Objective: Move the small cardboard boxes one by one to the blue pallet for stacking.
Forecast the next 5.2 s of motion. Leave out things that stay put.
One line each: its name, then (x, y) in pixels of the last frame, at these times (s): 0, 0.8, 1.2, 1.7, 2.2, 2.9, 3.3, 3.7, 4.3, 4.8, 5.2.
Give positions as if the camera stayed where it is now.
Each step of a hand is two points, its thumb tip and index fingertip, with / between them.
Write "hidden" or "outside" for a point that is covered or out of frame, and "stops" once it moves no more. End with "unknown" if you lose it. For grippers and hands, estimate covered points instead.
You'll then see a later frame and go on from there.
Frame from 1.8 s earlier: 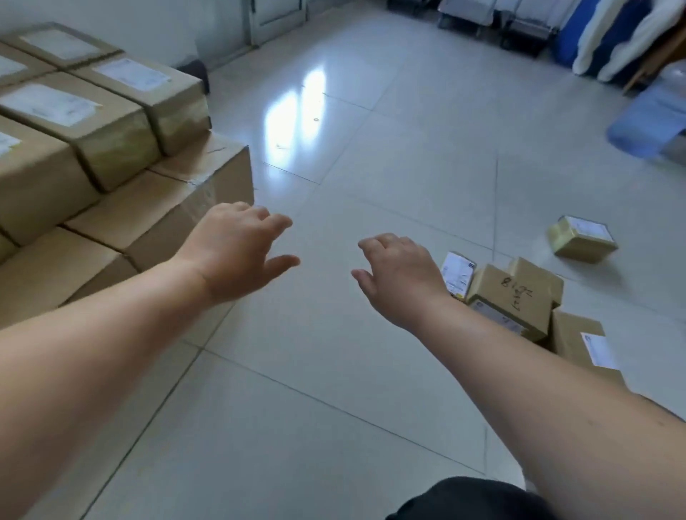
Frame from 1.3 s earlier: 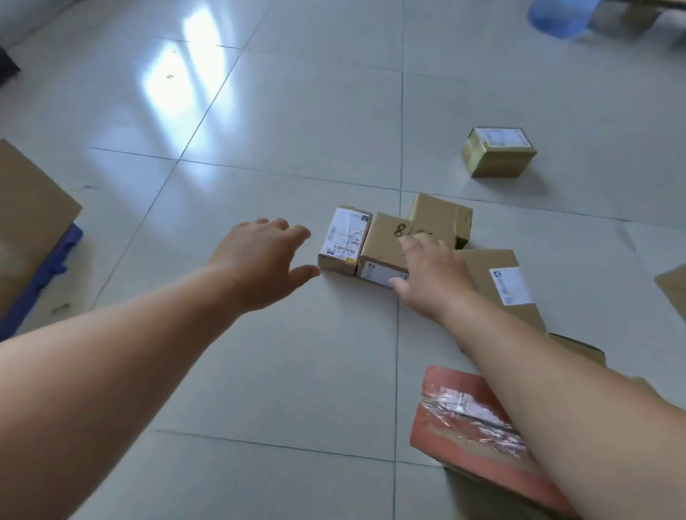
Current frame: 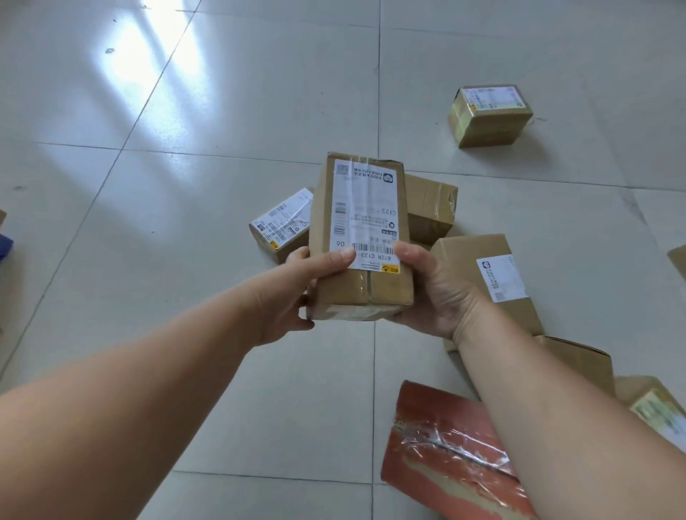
brown box with white label and handwriting on its side: (362, 236) (346, 235) (167, 248) outside hidden hidden hidden hidden outside hidden hidden
brown box with white label folded over its edge: (488, 284) (467, 284) (364, 277) outside outside outside outside outside stops
left hand: (358, 260)/(344, 250) (358, 258)/(313, 239) (195, 274)/(170, 250) outside outside unknown
right hand: (381, 250)/(355, 249) (438, 291)/(503, 261) (335, 283)/(416, 237) outside outside outside outside outside outside outside outside

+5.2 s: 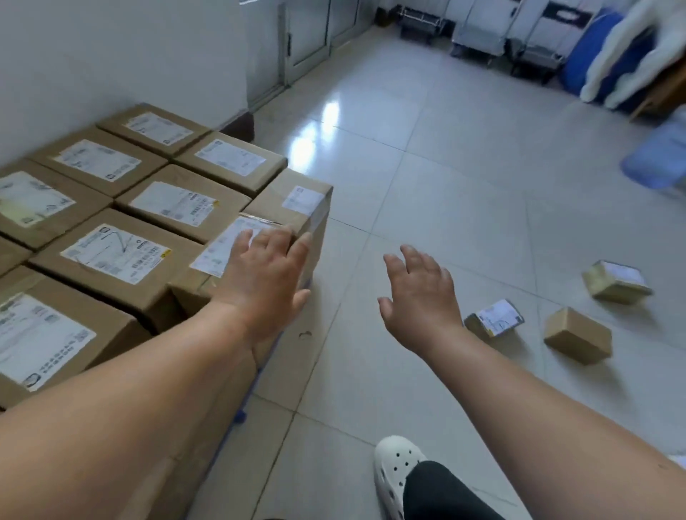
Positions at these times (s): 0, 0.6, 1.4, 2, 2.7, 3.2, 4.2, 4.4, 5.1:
brown box with yellow-cornered shipping label: hidden outside outside outside outside outside (591, 365) (480, 342) outside
worn taped box with red-cornered label: hidden hidden outside outside outside outside outside (660, 457) (361, 447)
left hand: (315, 285)/(307, 223) (556, 420)/(552, 349) outside outside outside outside outside/(640, 342) (574, 391)/(492, 308) outside/(94, 515)
right hand: (379, 291)/(388, 250) outside outside outside outside outside outside (656, 410)/(643, 366) (378, 388)/(383, 360)

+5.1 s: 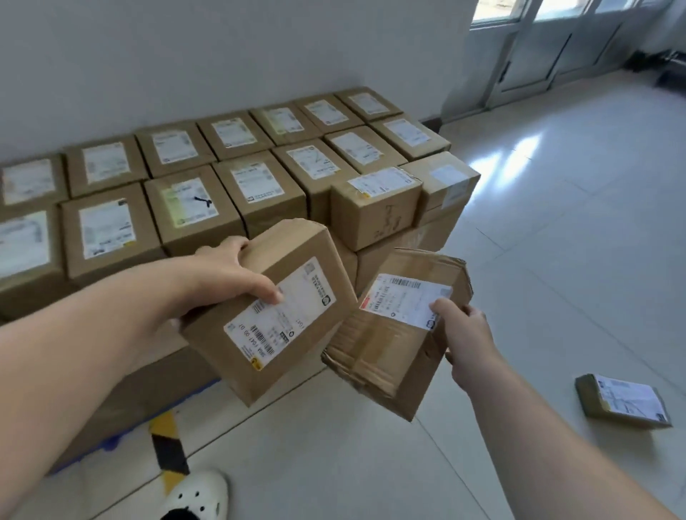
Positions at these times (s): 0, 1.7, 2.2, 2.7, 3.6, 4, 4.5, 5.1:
brown box with yellow-cornered shipping label: (272, 311) (109, 364) (150, 310) (158, 296) stops
worn taped box with red-cornered label: (399, 330) (276, 265) stops
left hand: (283, 301)/(253, 247) (76, 345)/(103, 332) (102, 321)/(85, 328) (104, 310)/(104, 317) (369, 341)/(373, 289) (579, 467)/(587, 406) outside outside
right hand: (434, 307)/(451, 304) (171, 331)/(175, 337) (185, 295)/(198, 311) (189, 297)/(198, 305) (420, 360)/(436, 329) outside outside outside

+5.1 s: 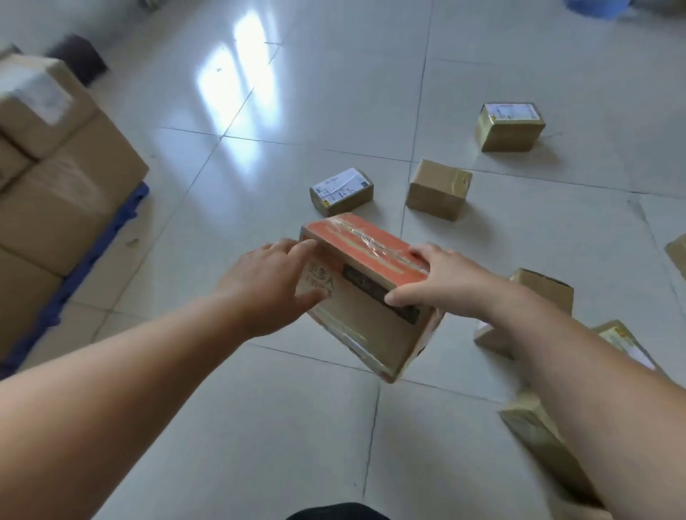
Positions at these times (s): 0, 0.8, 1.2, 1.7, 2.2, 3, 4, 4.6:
orange and brown printed box: (370, 295) outside outside hidden hidden hidden hidden hidden
left hand: (331, 287)/(320, 232) outside outside unknown
right hand: (383, 298)/(403, 246) outside outside outside unknown

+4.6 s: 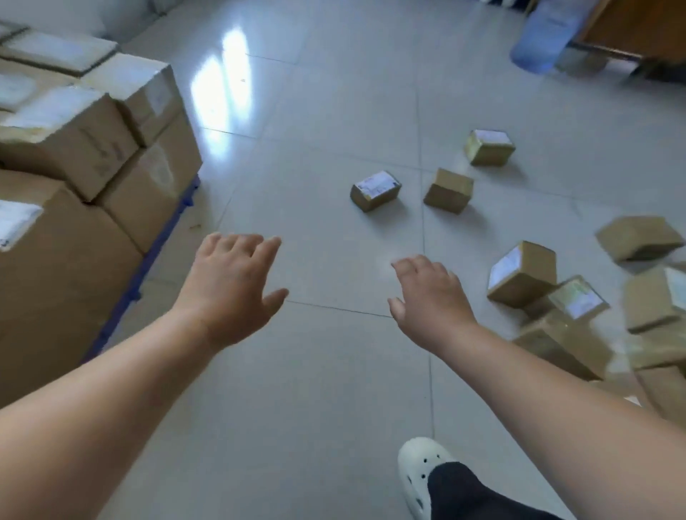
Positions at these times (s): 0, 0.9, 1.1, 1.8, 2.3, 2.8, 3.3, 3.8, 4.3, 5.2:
brown box with handwritten digits below its label: hidden outside outside outside outside outside outside (654, 474) (654, 272) hidden
left hand: (283, 293)/(269, 241) outside outside outside outside outside outside (648, 476)/(585, 438) (651, 263)/(576, 269) unknown
right hand: (389, 296)/(393, 262) outside outside outside outside outside outside outside outside unknown

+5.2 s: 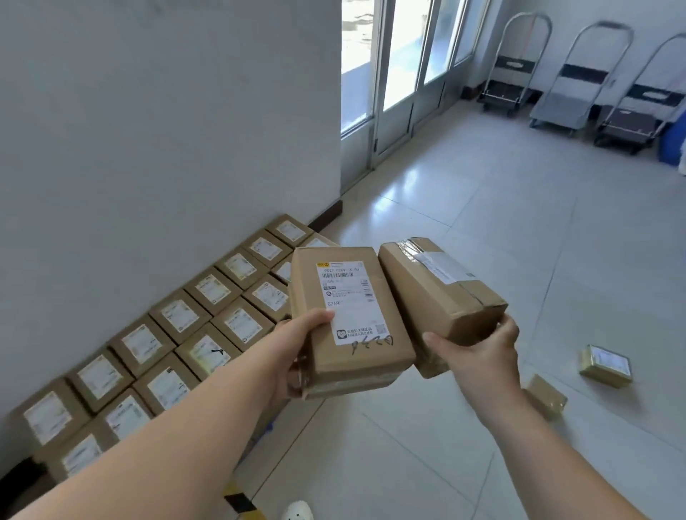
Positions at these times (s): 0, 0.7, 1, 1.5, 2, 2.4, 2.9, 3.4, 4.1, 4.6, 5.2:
brown box with handwritten digits below its label: (348, 318) (279, 201) (275, 207) (272, 228) (269, 234) (267, 237) (265, 234) (268, 223) (268, 223) hidden hidden
brown box with white label across its taped seam: (439, 302) (327, 166) (311, 177) (295, 202) (287, 209) (285, 211) (285, 210) (287, 211) (287, 211) hidden hidden
left hand: (335, 313)/(320, 329) (273, 195)/(273, 213) (271, 202)/(272, 215) (269, 227)/(270, 235) (265, 236)/(267, 240) (259, 237)/(261, 246) (258, 233)/(253, 248) (274, 214)/(258, 199) (379, 191)/(374, 165) (527, 273)/(532, 242) (671, 441)/outside
right hand: (423, 334)/(489, 307) (326, 186)/(356, 169) (312, 194)/(334, 180) (295, 219)/(314, 206) (291, 214)/(307, 215) (296, 218)/(304, 218) (296, 216)/(306, 221) (305, 201)/(309, 193) (444, 194)/(459, 184) (621, 313)/(646, 309) outside

